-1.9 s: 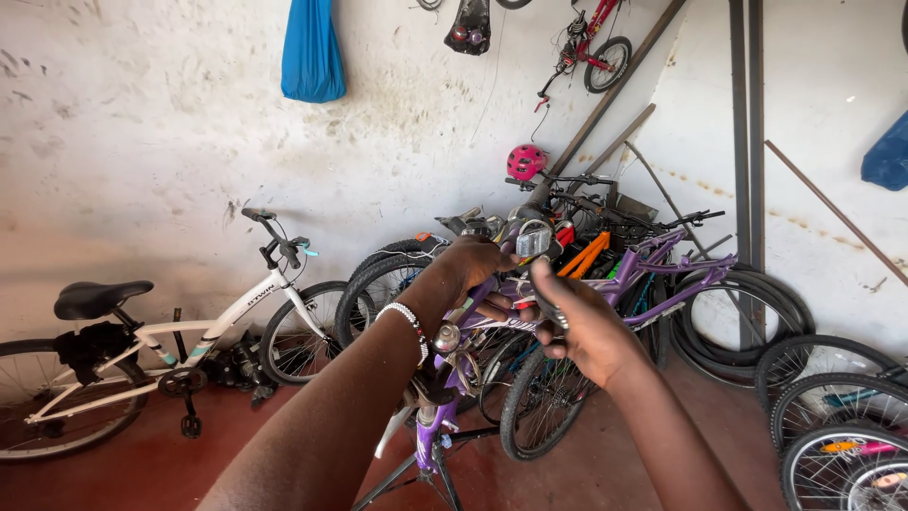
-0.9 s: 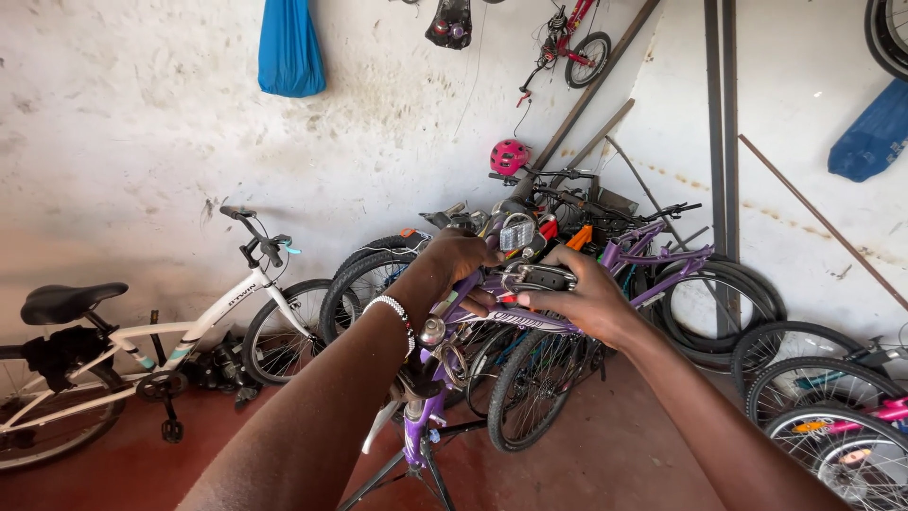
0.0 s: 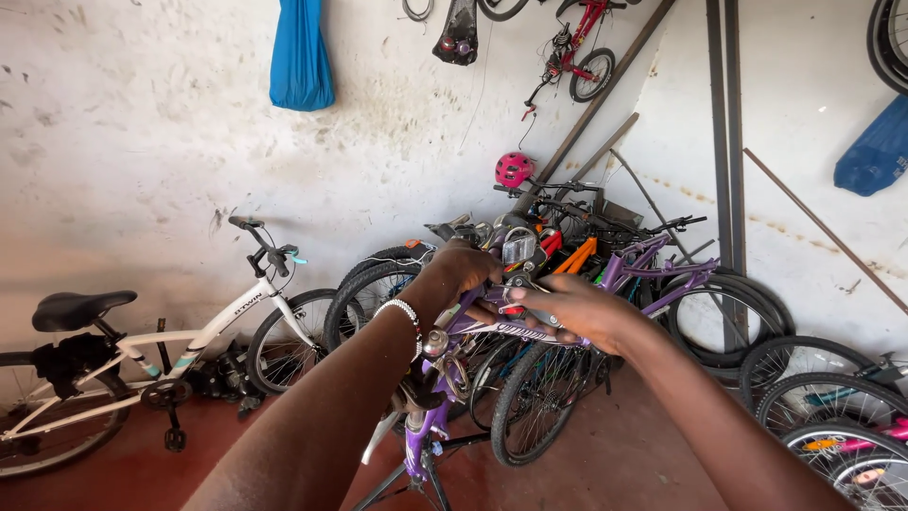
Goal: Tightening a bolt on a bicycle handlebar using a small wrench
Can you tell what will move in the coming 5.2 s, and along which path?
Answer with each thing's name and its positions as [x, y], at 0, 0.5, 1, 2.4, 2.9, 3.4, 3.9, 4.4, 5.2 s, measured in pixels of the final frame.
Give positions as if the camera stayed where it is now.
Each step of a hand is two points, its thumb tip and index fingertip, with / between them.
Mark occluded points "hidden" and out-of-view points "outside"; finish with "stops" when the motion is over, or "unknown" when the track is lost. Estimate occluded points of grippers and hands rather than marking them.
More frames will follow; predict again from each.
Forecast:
folding hex key multi-tool: [533, 301] [535, 299] [541, 293] [549, 302] [553, 304] [538, 294] [556, 315] stops
left hand: [507, 281]/[492, 271] [515, 286]/[492, 280] [510, 280]/[500, 277] [539, 287]/[503, 277] [508, 295]/[495, 286] [525, 293]/[502, 281] [527, 311]/[514, 299] [514, 296]/[499, 296] [521, 296]/[501, 295]
right hand: [512, 295]/[535, 289] [527, 324]/[536, 285] [550, 313]/[538, 269] [530, 305]/[526, 308] [539, 276]/[540, 295] [554, 304]/[528, 269] [534, 295]/[533, 306] [535, 292]/[524, 302] [531, 292]/[522, 308]

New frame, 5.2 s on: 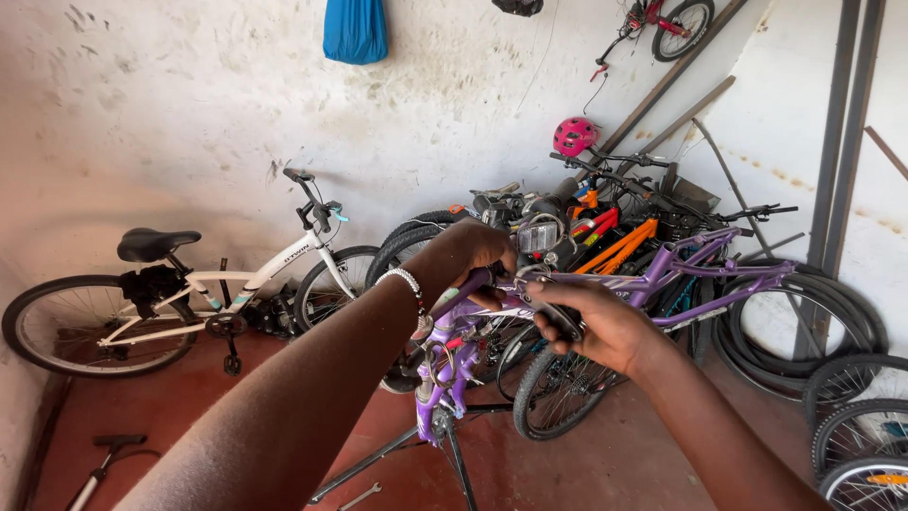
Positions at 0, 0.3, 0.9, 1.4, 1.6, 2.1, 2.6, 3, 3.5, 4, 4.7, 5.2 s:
folding hex key multi-tool: [552, 312] [540, 285] [552, 282] [551, 310] [556, 315] [534, 274] [534, 297] [540, 284] [540, 311] [540, 281] [533, 284] [532, 291]
left hand: [535, 284]/[515, 280] [537, 290]/[516, 273] [526, 272]/[511, 270] [517, 267]/[506, 264] [519, 270]/[506, 267] [531, 276]/[511, 260] [535, 289]/[513, 270] [527, 271]/[509, 267] [535, 277]/[507, 262] [525, 272]/[510, 264] [538, 272]/[517, 261] [551, 283]/[517, 258]
right hand: [531, 287]/[525, 301] [544, 298]/[549, 266] [532, 300]/[545, 282] [524, 286]/[519, 299] [528, 293]/[535, 303] [540, 296]/[540, 271] [503, 299]/[507, 305] [552, 303]/[556, 268] [515, 299]/[515, 303] [567, 287]/[556, 264] [509, 269]/[513, 273] [512, 269]/[518, 273]

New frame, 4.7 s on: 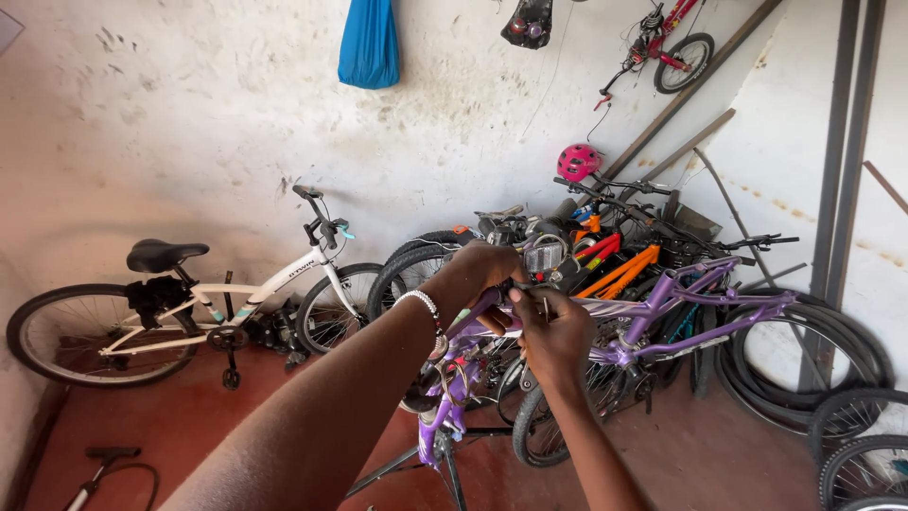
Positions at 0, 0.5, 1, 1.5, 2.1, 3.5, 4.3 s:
folding hex key multi-tool: [539, 311] [538, 317] [519, 368] [511, 366] [508, 369] [512, 388] [519, 389]
left hand: [544, 299]/[523, 288] [558, 310]/[524, 285] [555, 302]/[529, 292] [561, 299]/[524, 282] [565, 302]/[520, 281] [549, 301]/[534, 291] [559, 299]/[533, 288]
right hand: [516, 296]/[520, 299] [518, 296]/[524, 299] [520, 297]/[525, 299] [518, 295]/[521, 294] [521, 294]/[525, 292] [508, 312]/[513, 307] [509, 308]/[512, 299]

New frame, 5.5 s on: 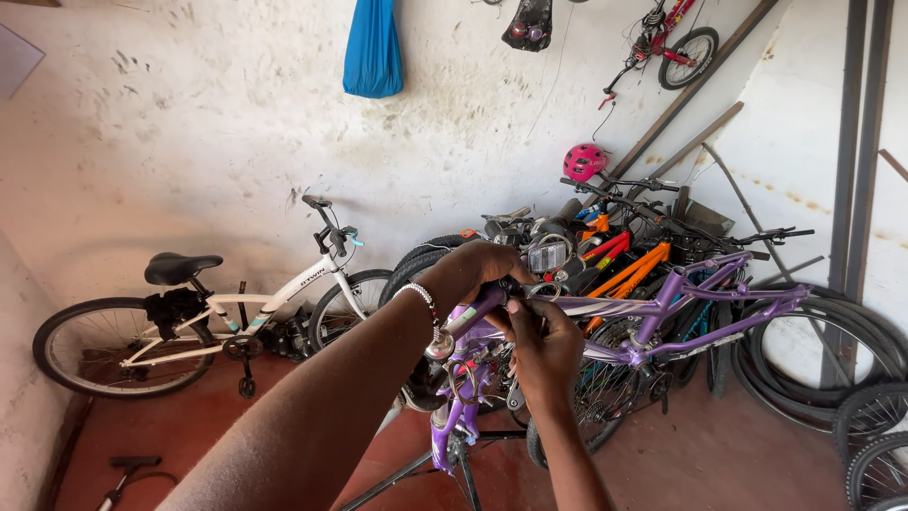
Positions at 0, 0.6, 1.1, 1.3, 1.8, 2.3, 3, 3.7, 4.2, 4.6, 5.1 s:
folding hex key multi-tool: [518, 383] [516, 388] [514, 391] [513, 392] [515, 392] [517, 396] [516, 390] [517, 392] [519, 371] [542, 384] [604, 388]
left hand: [548, 308]/[530, 290] [544, 295]/[521, 286] [552, 301]/[525, 290] [560, 308]/[519, 291] [537, 287]/[543, 310] [553, 292]/[538, 294] [532, 310]/[536, 292] [556, 300]/[531, 288] [526, 286]/[510, 272] [514, 265]/[529, 286] [544, 324]/[571, 345]
right hand: [508, 305]/[509, 309] [514, 310]/[519, 300] [511, 309]/[517, 304] [512, 312]/[513, 304] [513, 314]/[516, 302] [514, 315]/[521, 300] [509, 310]/[511, 308] [528, 316]/[531, 309] [544, 291]/[539, 294] [526, 291]/[522, 294] [619, 260]/[575, 302]

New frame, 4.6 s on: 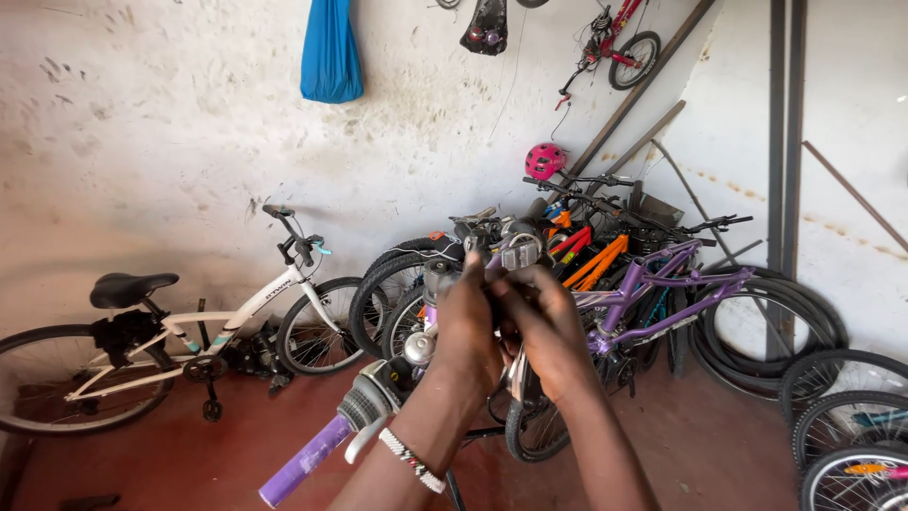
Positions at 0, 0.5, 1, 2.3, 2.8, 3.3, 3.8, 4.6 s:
folding hex key multi-tool: [519, 369] [577, 366] [549, 357] [508, 294] [504, 298] [498, 298] [523, 309] [535, 315]
left hand: [487, 258]/[501, 278] [518, 312]/[544, 330] [549, 332]/[551, 371] [471, 281]/[469, 268] [471, 283]/[471, 272] [473, 283]/[470, 274] [498, 299]/[506, 293] [523, 301]/[521, 293]
right hand: [499, 282]/[495, 285] [583, 246]/[546, 289] [562, 297]/[530, 311] [494, 286]/[493, 295] [483, 282]/[483, 301] [483, 291]/[484, 280] [511, 330]/[513, 327] [519, 280]/[512, 312]

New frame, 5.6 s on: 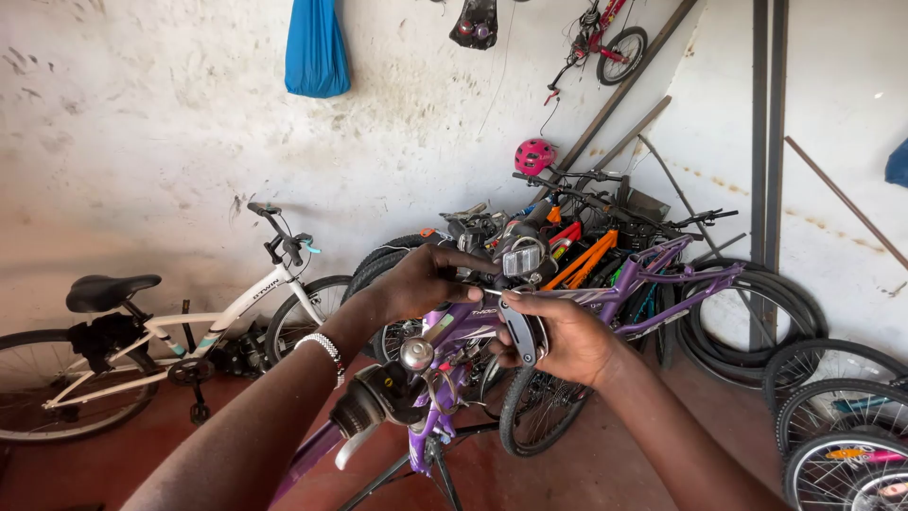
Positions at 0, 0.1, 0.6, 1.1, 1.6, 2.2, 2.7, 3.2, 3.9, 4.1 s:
folding hex key multi-tool: [522, 329] [523, 328] [519, 294] [524, 301] [535, 319] [549, 306] [538, 315] [544, 310] [542, 321] [539, 317]
left hand: [488, 295]/[504, 267] [485, 292]/[504, 266] [487, 296]/[497, 276] [485, 290]/[496, 285] [530, 300]/[525, 305] [514, 285]/[545, 294] [516, 310]/[516, 315] [514, 313]/[519, 318] [526, 307]/[533, 315] [529, 313]/[526, 315]
right hand: [505, 298]/[497, 319] [501, 302]/[494, 326] [510, 289]/[527, 315] [505, 329]/[517, 283] [540, 344]/[521, 317] [530, 321]/[550, 305] [540, 301]/[541, 314] [533, 328]/[546, 287] [555, 328]/[576, 313] [536, 302]/[532, 323]

